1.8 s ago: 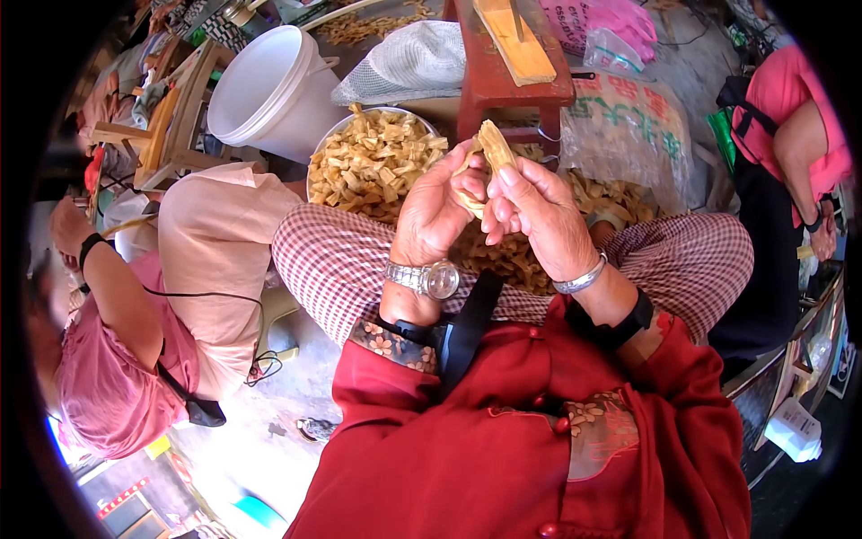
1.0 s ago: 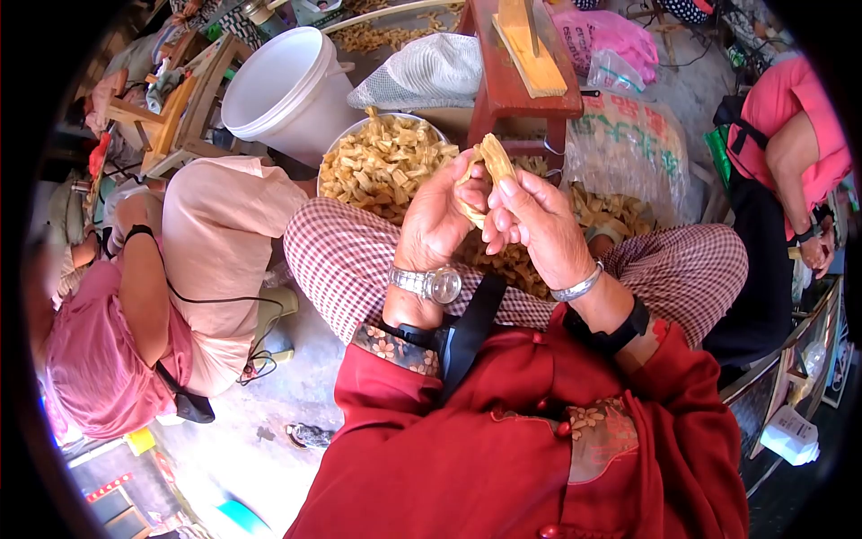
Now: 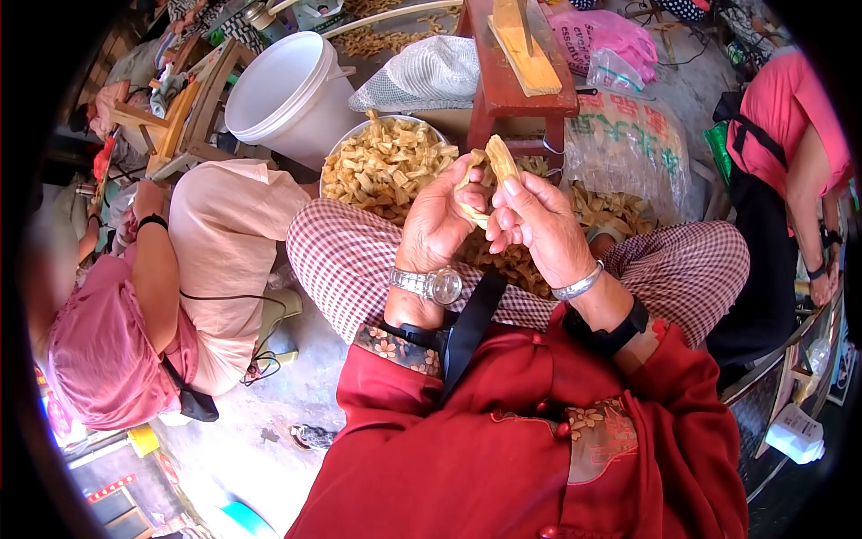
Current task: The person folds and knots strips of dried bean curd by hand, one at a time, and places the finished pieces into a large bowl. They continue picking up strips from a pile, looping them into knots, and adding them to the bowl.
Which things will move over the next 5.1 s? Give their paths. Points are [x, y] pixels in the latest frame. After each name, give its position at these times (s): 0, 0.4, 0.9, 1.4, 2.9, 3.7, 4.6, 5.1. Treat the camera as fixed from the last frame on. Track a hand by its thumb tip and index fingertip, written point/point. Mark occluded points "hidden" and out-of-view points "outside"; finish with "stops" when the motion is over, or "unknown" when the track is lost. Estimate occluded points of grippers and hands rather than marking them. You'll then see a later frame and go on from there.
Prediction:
dried bean curd strip: [497, 164] [496, 164] [479, 151] [384, 167] [366, 187] [370, 182] [364, 203] [343, 248]
left hand: [459, 160]/[476, 158] [459, 161]/[473, 157] [439, 150]/[460, 143] [362, 165]/[381, 157] [356, 177]/[370, 161] [357, 176]/[369, 161] [346, 169]/[360, 157] [333, 166]/[348, 159]
right hand: [513, 178]/[497, 201] [512, 178]/[496, 201] [496, 166]/[480, 192] [392, 183]/[379, 210] [372, 203]/[358, 220] [377, 198]/[364, 219] [361, 218]/[360, 239] [336, 272]/[351, 283]

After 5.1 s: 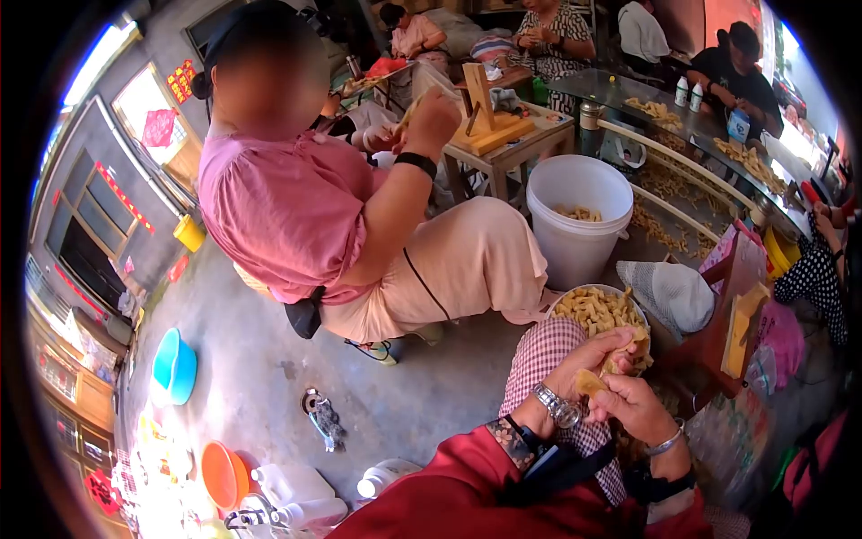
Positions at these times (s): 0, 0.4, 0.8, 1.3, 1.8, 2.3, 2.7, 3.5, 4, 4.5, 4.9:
dried bean curd strip: [597, 380] [597, 324] [584, 305] [561, 282] [529, 275] [534, 267] [593, 272] [605, 271] stops
left hand: [628, 330]/[633, 331] [617, 294]/[628, 293] [611, 280]/[624, 283] [597, 267]/[607, 272] [563, 237]/[582, 239] [574, 239]/[592, 244] [493, 291]/[527, 285] [534, 261]/[541, 274] [540, 259]/[561, 268] [551, 249]/[576, 261] [621, 245]/[635, 258]
right hand: [597, 394]/[589, 404] [596, 341]/[585, 359] [585, 319]/[574, 338] [559, 292]/[547, 310] [531, 286]/[527, 305] [531, 278]/[526, 295] [562, 305]/[571, 283] [555, 289]/[568, 288] [556, 283]/[566, 282] [553, 283]/[565, 285] [548, 285]/[561, 286]

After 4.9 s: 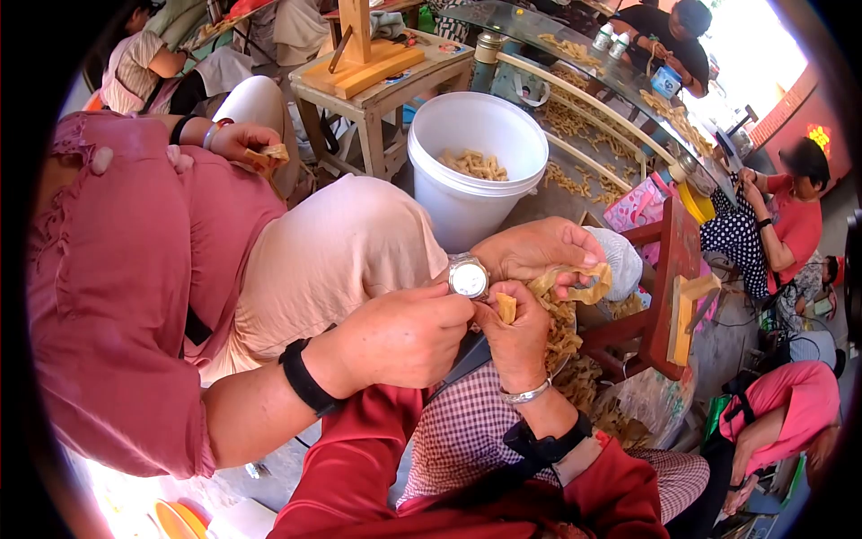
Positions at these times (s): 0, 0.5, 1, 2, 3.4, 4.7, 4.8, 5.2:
dried bean curd strip: [547, 282] [550, 286] [555, 302] [589, 371] [635, 437] [637, 450] [646, 442] [640, 434]
left hand: [579, 249]/[593, 264] [600, 260]/[600, 265] [607, 268]/[608, 268] [601, 324]/[598, 320] [649, 425]/[654, 420] [656, 419]/[656, 442] [658, 413]/[659, 438] [650, 398]/[650, 423]
right hand: [466, 302]/[484, 299] [467, 311]/[488, 303] [470, 331]/[492, 322] [599, 403]/[574, 413] [642, 437]/[635, 427] [667, 432]/[646, 434] [670, 429]/[653, 439] [642, 452]/[632, 442]

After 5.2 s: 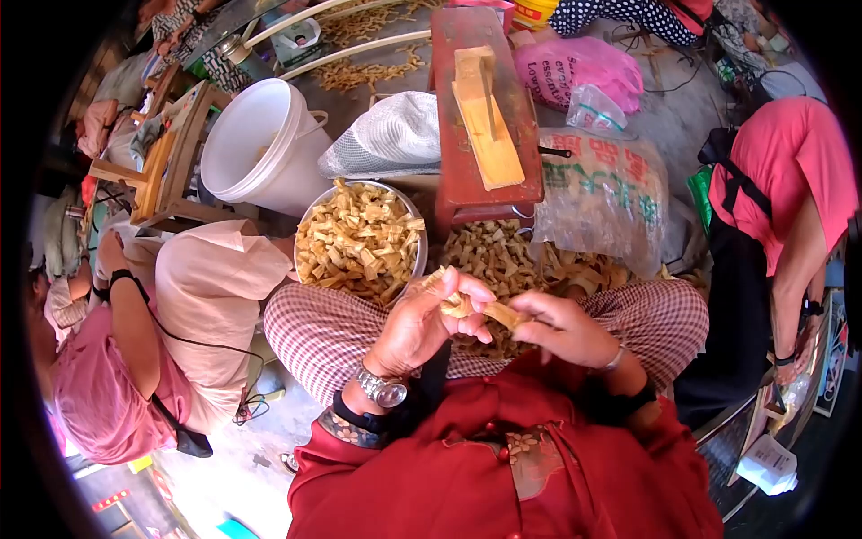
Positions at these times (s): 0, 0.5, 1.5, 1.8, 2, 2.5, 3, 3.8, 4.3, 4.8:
dried bean curd strip: [488, 310] [489, 304] [510, 202] [515, 127] [510, 109] [551, 162] [450, 351] [485, 325] [487, 329] [497, 334]
small bean curd knot: hidden hidden hidden hidden hidden [468, 212] [500, 306] hidden hidden hidden
left hand: [442, 267]/[483, 294] [441, 257]/[488, 267] [465, 189]/[470, 180] [473, 111]/[476, 109] [469, 96]/[470, 96] [497, 232]/[490, 236] [486, 331]/[512, 306] [471, 311]/[476, 324] [480, 326]/[480, 315] [484, 330]/[504, 307]
right hand: [519, 329]/[511, 316] [519, 322]/[523, 334] [563, 214]/[577, 226] [562, 132]/[580, 145] [553, 111]/[573, 126] [571, 181]/[564, 183] [472, 354]/[459, 350] [491, 312]/[489, 298] [488, 298]/[482, 315] [504, 317]/[498, 311]

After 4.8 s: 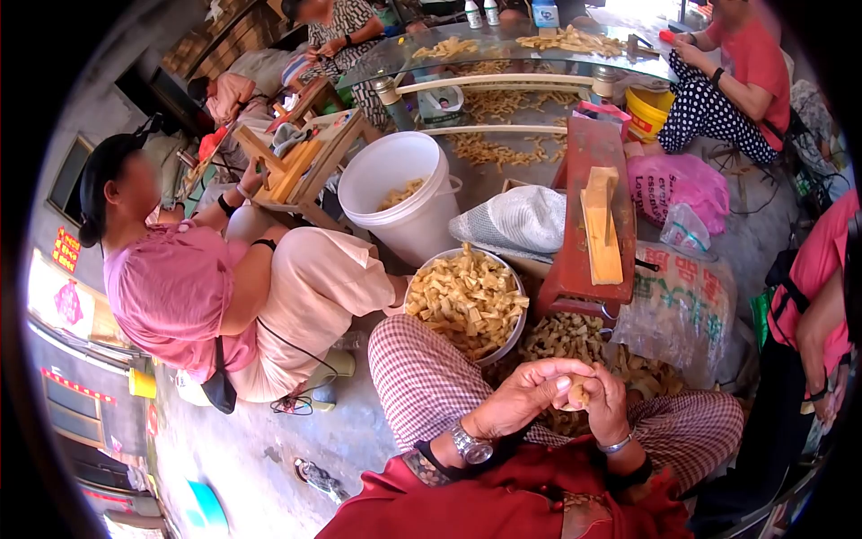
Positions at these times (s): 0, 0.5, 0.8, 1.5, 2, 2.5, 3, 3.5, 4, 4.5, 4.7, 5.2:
dried bean curd strip: [576, 393] [582, 379] [577, 397] [557, 363] [569, 374] [588, 409] [565, 414] [578, 397] [581, 381] [568, 375] [569, 384] [576, 380]
left hand: [569, 386]/[588, 372] [589, 381]/[594, 350] [575, 369]/[601, 380] [560, 353]/[570, 366] [548, 364]/[554, 364] [560, 368]/[580, 367] [569, 410]/[590, 420] [570, 408]/[589, 403] [578, 377]/[575, 355] [572, 379]/[574, 372] [572, 378]/[578, 375] [575, 382]/[583, 375]
right hand: [586, 381]/[579, 379] [592, 364]/[579, 367] [609, 374]/[595, 357] [589, 388]/[597, 387] [600, 393]/[611, 388] [588, 403]/[589, 393] [587, 404]/[582, 386] [577, 393]/[569, 359] [578, 383]/[580, 385] [566, 398]/[567, 387] [573, 390]/[575, 380] [581, 388]/[581, 380]

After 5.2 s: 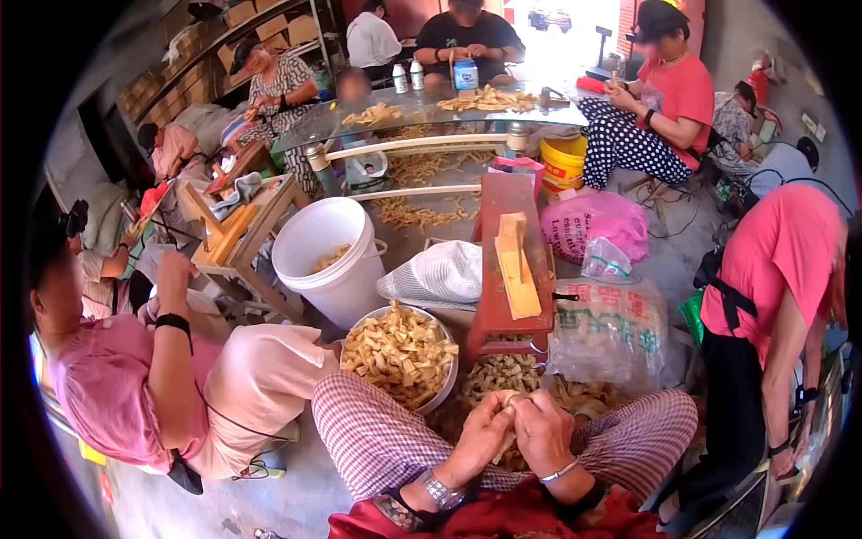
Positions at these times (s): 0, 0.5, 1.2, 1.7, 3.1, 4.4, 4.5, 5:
dried bean curd strip: [512, 404] [509, 412] [503, 414] [512, 414] [514, 421] [529, 405] [532, 392] [536, 255]
left hand: [511, 407]/[519, 399] [504, 404]/[509, 404] [502, 406]/[499, 405] [509, 417]/[514, 410] [506, 424]/[517, 411] [503, 418]/[510, 388] [505, 403]/[511, 380] [513, 247]/[512, 252]
right hand: [518, 410]/[516, 403] [524, 406]/[519, 399] [510, 414]/[505, 417] [520, 408]/[517, 411] [535, 399]/[526, 408] [526, 404]/[525, 405] [531, 390]/[529, 390] [546, 251]/[544, 252]

